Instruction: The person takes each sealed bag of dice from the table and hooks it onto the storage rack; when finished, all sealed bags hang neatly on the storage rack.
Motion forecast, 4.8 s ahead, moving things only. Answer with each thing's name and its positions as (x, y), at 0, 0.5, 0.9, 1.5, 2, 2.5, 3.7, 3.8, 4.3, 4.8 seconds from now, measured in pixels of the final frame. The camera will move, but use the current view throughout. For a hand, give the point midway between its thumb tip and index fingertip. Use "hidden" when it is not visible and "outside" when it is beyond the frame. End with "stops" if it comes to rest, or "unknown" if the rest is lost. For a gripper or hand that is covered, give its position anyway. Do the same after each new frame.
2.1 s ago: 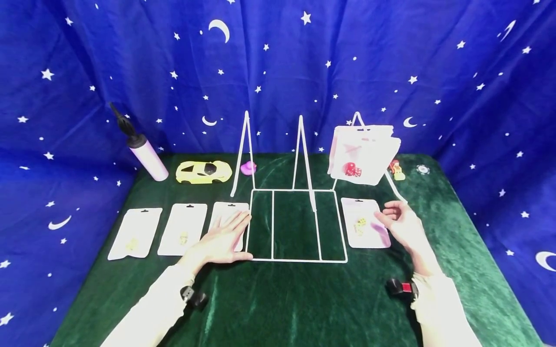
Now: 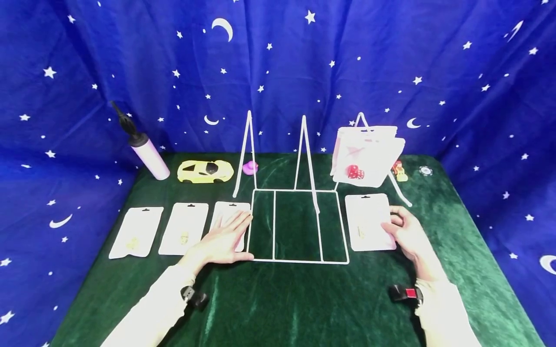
sealed pink-white bag of yellow dice: (370, 223) (375, 226) (370, 230) (357, 231) (345, 236) (335, 242) (320, 224) (319, 221) (316, 213) (313, 202)
right hand: (390, 219) (396, 221) (392, 224) (384, 227) (373, 232) (368, 238) (353, 220) (351, 217) (348, 212) (341, 202)

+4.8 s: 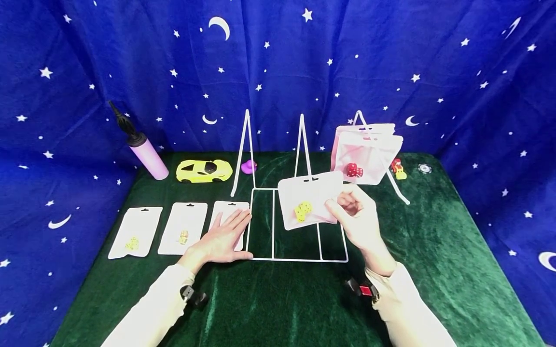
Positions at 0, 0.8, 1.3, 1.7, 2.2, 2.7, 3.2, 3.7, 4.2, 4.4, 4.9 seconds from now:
sealed pink-white bag of yellow dice: (311, 200) (307, 181) (301, 171) (301, 164) (300, 158) (299, 154) (300, 154) (301, 151) stops
right hand: (339, 200) (332, 180) (328, 171) (326, 165) (325, 160) (324, 156) (324, 155) (325, 155) (325, 166) (326, 173) (333, 196)

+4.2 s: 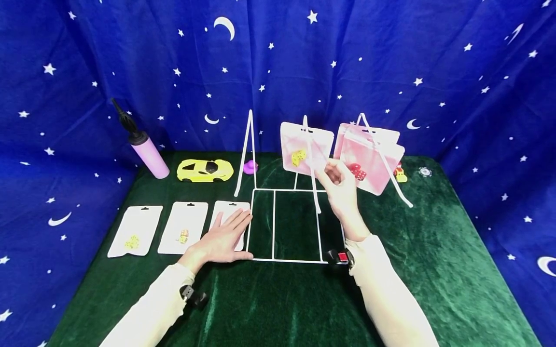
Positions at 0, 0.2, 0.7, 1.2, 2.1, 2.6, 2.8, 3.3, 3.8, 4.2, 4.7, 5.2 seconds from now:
sealed pink-white bag of orange dice: (227, 215) (227, 215) (227, 215) (227, 215) (227, 215) (227, 215) (227, 215) (227, 215) (227, 215) (227, 215) (227, 215) (235, 228)
right hand: (327, 168) (328, 174) (335, 198) (338, 220) (348, 242) unknown

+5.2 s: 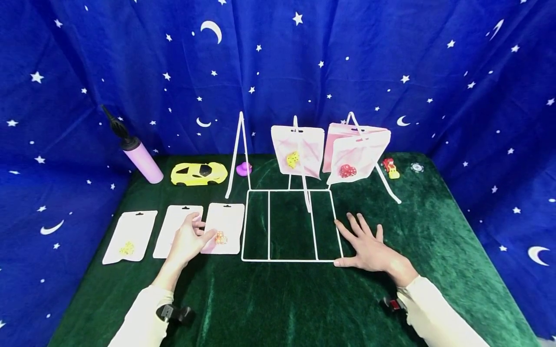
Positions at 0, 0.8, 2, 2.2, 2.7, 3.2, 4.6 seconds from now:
sealed pink-white bag of orange dice: (223, 228) (223, 228) (219, 226) (220, 225) (229, 227) (242, 233) (297, 239)
left hand: (217, 221) (222, 229) (227, 233) (227, 234) (236, 238) (251, 249) (301, 251)

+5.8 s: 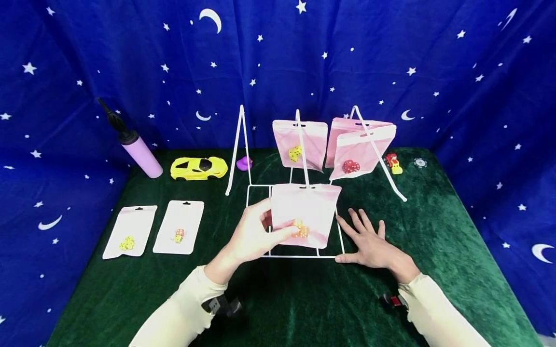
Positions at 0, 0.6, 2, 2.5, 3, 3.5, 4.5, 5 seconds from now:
sealed pink-white bag of orange dice: (303, 215) (302, 192) (301, 165) (302, 165) (298, 158) stops
left hand: (305, 217) (302, 197) (302, 170) (303, 170) (296, 187) (280, 212) (217, 221) (199, 224)

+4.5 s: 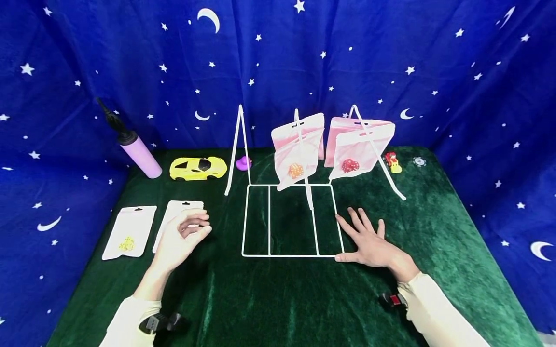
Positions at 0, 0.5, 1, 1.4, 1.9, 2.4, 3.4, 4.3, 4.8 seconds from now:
sealed pink-white bag of yellow dice: (176, 214) (176, 214) (176, 214) (176, 214) (176, 214) (181, 226) (180, 226) (186, 223) (183, 222)
left hand: (217, 221) (199, 224) (183, 224) (179, 222) (179, 224) (176, 225) (178, 228) (185, 229) (185, 229)

